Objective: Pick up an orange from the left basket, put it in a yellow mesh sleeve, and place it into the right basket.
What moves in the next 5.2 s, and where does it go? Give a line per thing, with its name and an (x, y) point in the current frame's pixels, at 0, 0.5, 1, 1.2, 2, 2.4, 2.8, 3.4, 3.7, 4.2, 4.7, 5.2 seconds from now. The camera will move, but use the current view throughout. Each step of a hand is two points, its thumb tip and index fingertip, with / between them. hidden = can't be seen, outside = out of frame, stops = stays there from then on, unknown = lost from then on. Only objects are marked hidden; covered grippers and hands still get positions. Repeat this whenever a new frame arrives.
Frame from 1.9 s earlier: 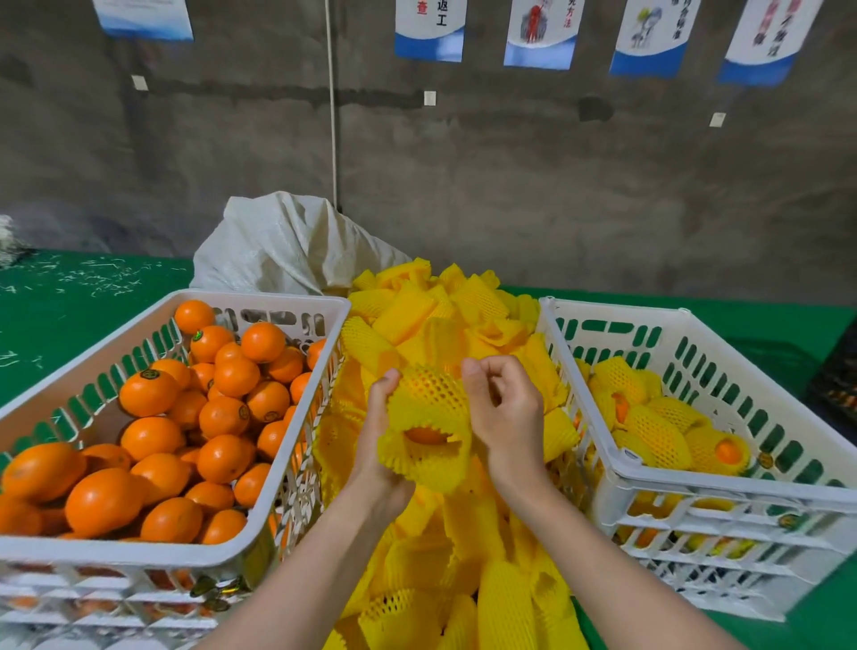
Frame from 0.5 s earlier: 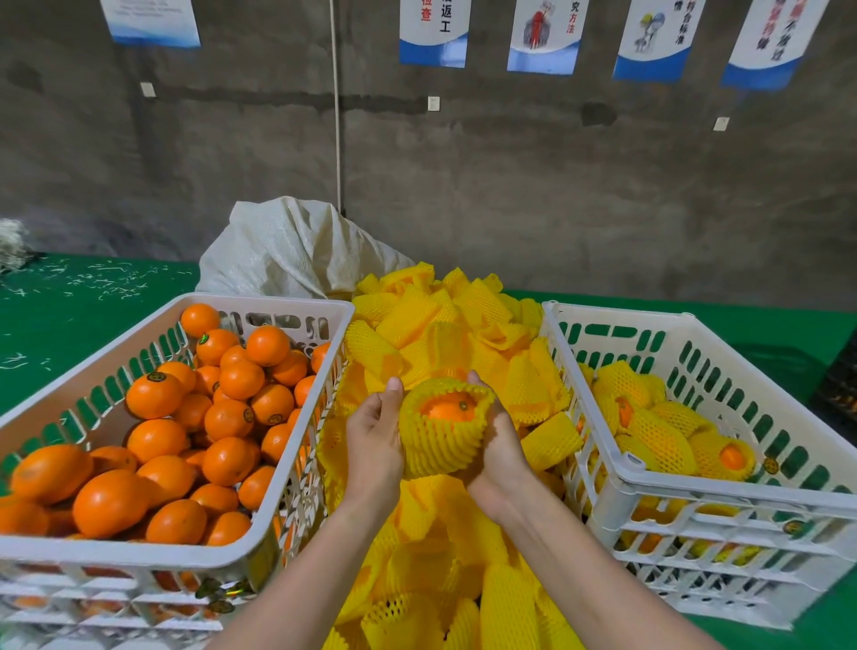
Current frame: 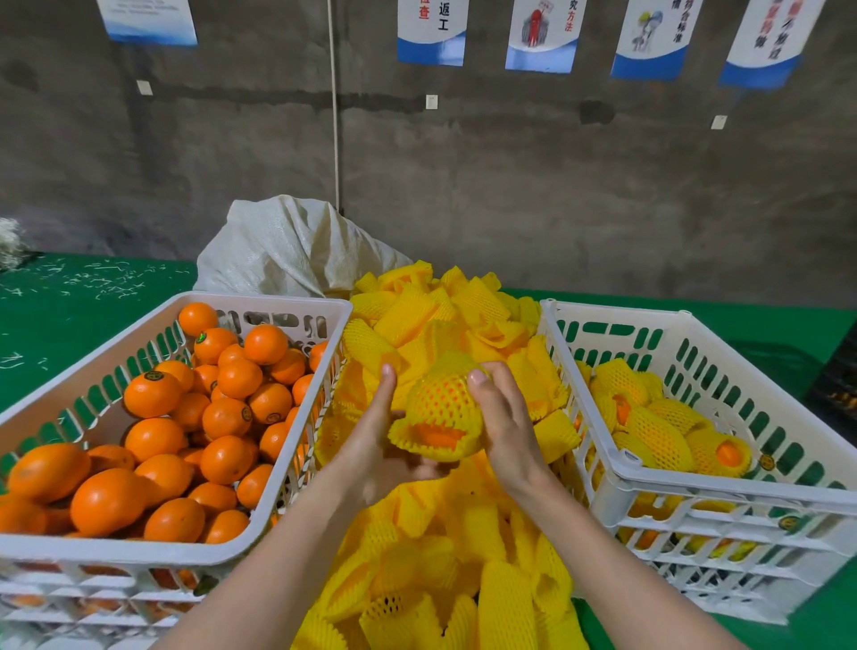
orange: (439, 423) (438, 459) (475, 421) (542, 397) (666, 448) (710, 466) hidden hidden hidden hidden hidden hidden
yellow mesh sleeve: (439, 409) (438, 458) (474, 417) (540, 396) (648, 439) (686, 454) hidden hidden hidden hidden hidden hidden
right hand: (452, 379)/(453, 384) (457, 390)/(483, 425) (484, 405)/(486, 367) (499, 402)/(528, 347) (671, 473)/(647, 442) (638, 385)/(639, 380) (464, 320)/(473, 303) (428, 355)/(427, 341) (450, 392)/(443, 367) (408, 335)/(434, 299) (435, 332)/(427, 308) (460, 430)/(427, 390)

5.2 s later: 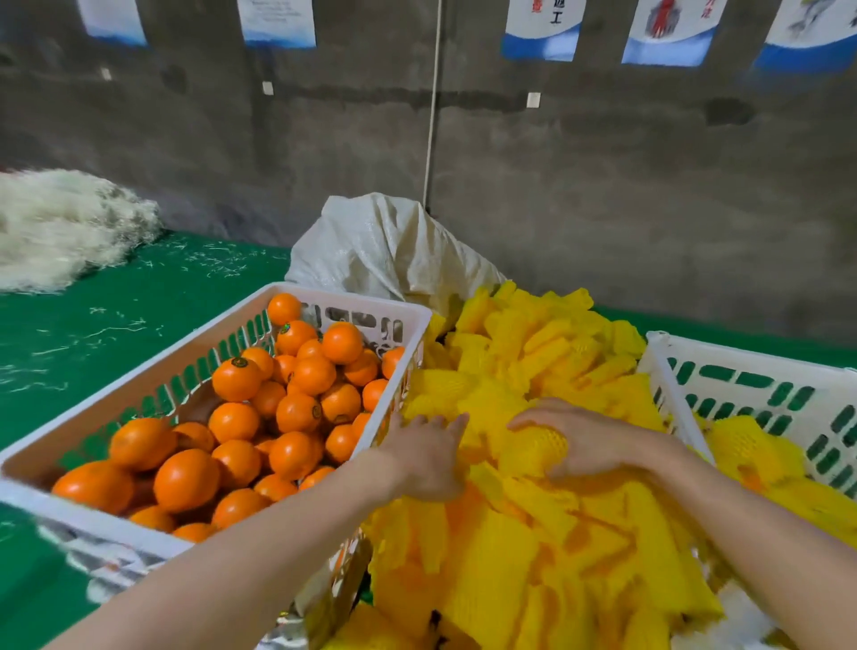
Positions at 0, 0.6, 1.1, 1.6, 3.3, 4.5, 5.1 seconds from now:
orange: hidden hidden hidden hidden hidden (267, 447) (354, 421)
left hand: (458, 484)/(468, 410) (225, 392)/(232, 370) (241, 397)/(258, 360) (271, 392)/(278, 384) (287, 395)/(299, 384) (254, 483)/(284, 437) (360, 391)/(381, 402)
right hand: (537, 477)/(503, 422) (346, 347)/(339, 306) (300, 396)/(300, 357) (294, 363)/(310, 324) (358, 379)/(352, 350) (310, 455)/(293, 406) (413, 394)/(409, 355)

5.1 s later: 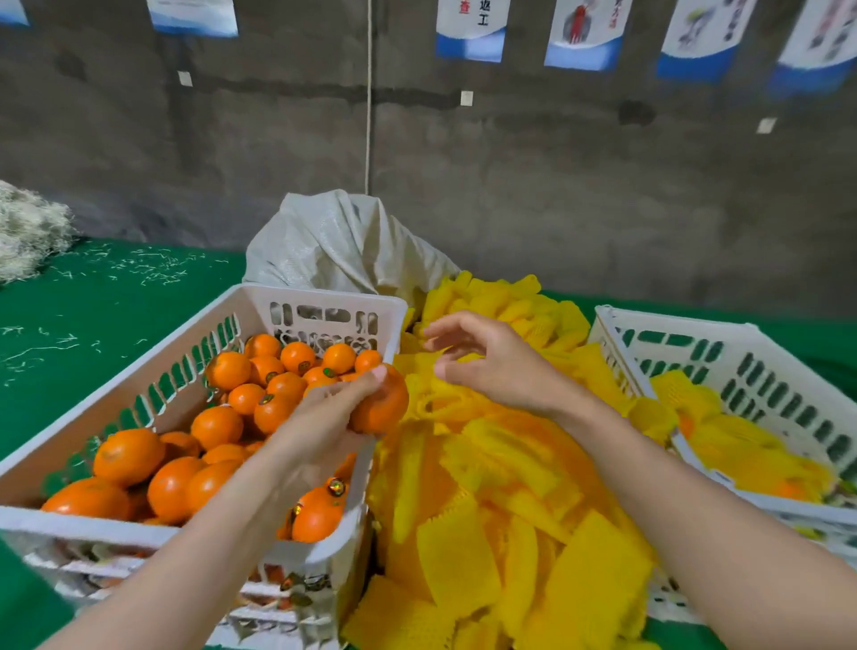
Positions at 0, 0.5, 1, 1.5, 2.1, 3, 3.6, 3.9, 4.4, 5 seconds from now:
orange: (378, 399) (488, 397) (532, 391) (524, 412) (533, 402) (542, 427) (551, 417) (546, 431) (551, 440) (557, 416)
yellow mesh sleeve: hidden hidden (556, 449) (545, 479) (559, 504) (539, 448) (551, 418) (549, 431) (543, 445) (557, 418)
left hand: (384, 370)/(398, 380) (486, 367)/(492, 373) (527, 356)/(546, 368) (514, 370)/(528, 383) (534, 387)/(547, 401) (519, 383)/(566, 401) (524, 362)/(535, 365) (497, 366)/(506, 407) (495, 384)/(521, 423) (544, 365)/(568, 383)
right hand: (431, 368)/(423, 334) (529, 460)/(526, 421) (553, 425)/(567, 359) (555, 440)/(553, 416) (556, 450)/(545, 450) (580, 382)/(571, 412) (578, 381)/(549, 397) (602, 383)/(530, 415) (569, 403)/(543, 386) (589, 396)/(576, 351)

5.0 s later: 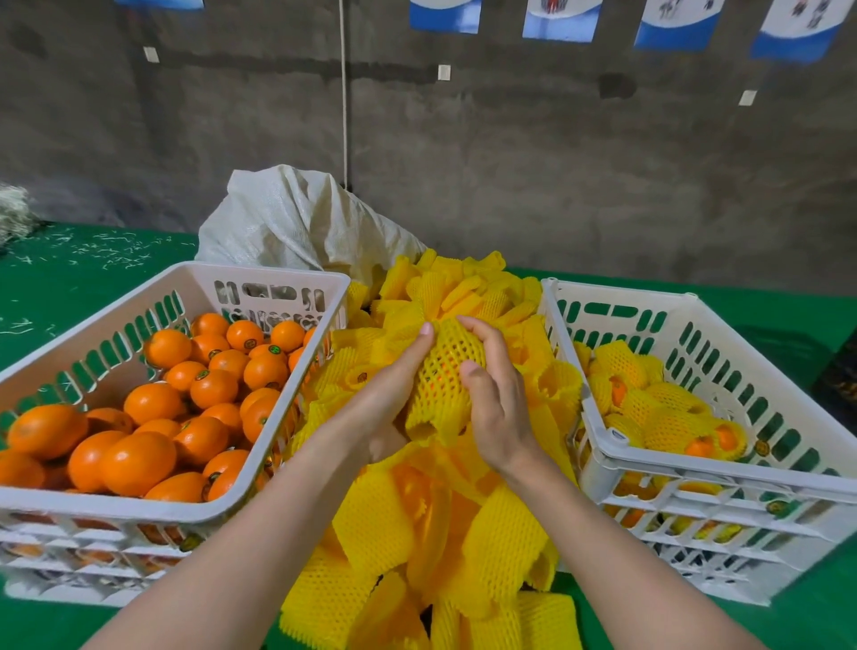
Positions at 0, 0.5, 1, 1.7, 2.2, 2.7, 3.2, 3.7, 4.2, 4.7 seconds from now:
orange: (442, 378) (507, 386) (650, 336) hidden hidden hidden hidden hidden hidden hidden
yellow mesh sleeve: (442, 379) (504, 387) (645, 335) hidden hidden hidden hidden hidden hidden hidden
orange: hidden hidden hidden hidden hidden hidden hidden (236, 321) (355, 348) (378, 366)
yellow mesh sleeve: hidden hidden hidden hidden (493, 361) (412, 385) (324, 384) (307, 398) (361, 458) (431, 419)
left hand: (435, 329)/(465, 348) (463, 330)/(504, 353) (497, 352)/(522, 345) (512, 404)/(528, 381) (443, 370)/(450, 389) (374, 397)/(379, 387) (268, 444)/(298, 396) (252, 310)/(241, 281) (365, 336)/(367, 314) (388, 352)/(397, 333)
right hand: (460, 356)/(456, 313) (476, 396)/(507, 356) (621, 346)/(639, 321) (542, 404)/(535, 368) (519, 342)/(518, 323) (419, 337)/(441, 357) (340, 336)/(331, 340) (321, 348)/(309, 348) (357, 386)/(334, 386) (402, 353)/(395, 356)

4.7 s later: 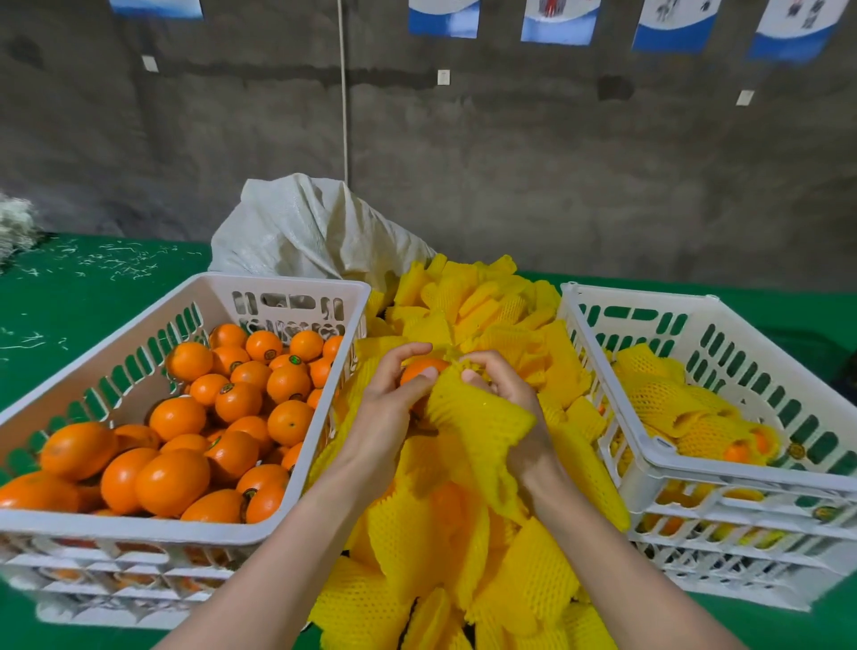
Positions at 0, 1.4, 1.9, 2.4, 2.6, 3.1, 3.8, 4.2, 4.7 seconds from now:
orange: (423, 378) (453, 376) (469, 412) (484, 446) (476, 453) (489, 466) (487, 492) (481, 479) (498, 461)
yellow mesh sleeve: (482, 432) (443, 445) (470, 448) (494, 451) (483, 464) (480, 462) (485, 476) (479, 486) (495, 460)
right hand: (450, 366)/(445, 368) (481, 397)/(473, 391) unknown

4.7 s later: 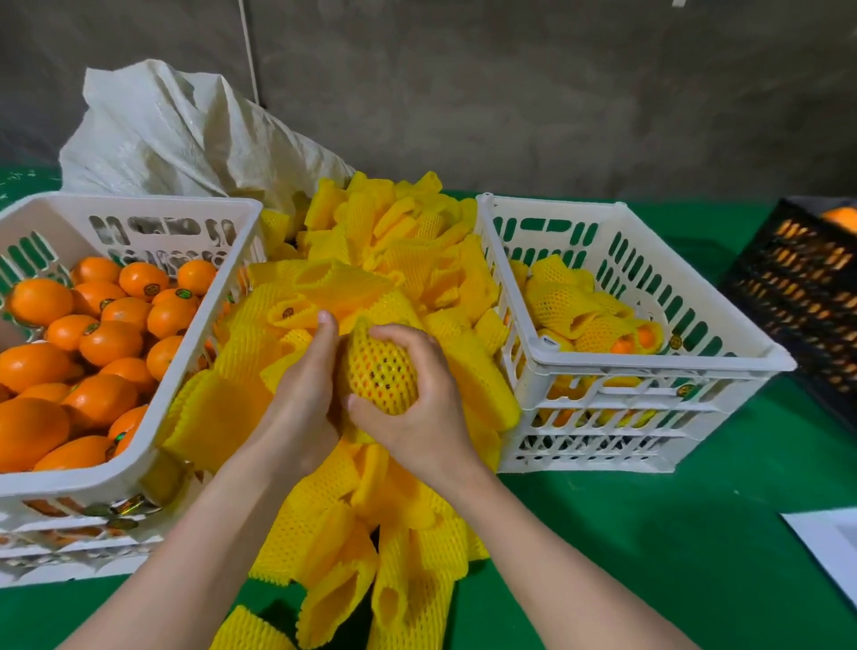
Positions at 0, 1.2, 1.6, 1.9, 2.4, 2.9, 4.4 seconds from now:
orange: hidden hidden hidden (23, 427) (50, 363) (210, 292) (331, 307)
yellow mesh sleeve: hidden hidden hidden hidden hidden (371, 258) (320, 363)
left hand: (338, 314)/(386, 335) (290, 307)/(305, 301) (68, 320)/(86, 306) (78, 445)/(40, 409) (84, 365)/(48, 319) (182, 273)/(203, 270) (288, 286)/(330, 320)
right hand: (348, 398)/(368, 331) (462, 216)/(458, 200) (137, 364)/(150, 348) (140, 360)/(170, 356) (301, 285)/(295, 259) (403, 235)/(391, 231) (365, 311)/(352, 320)

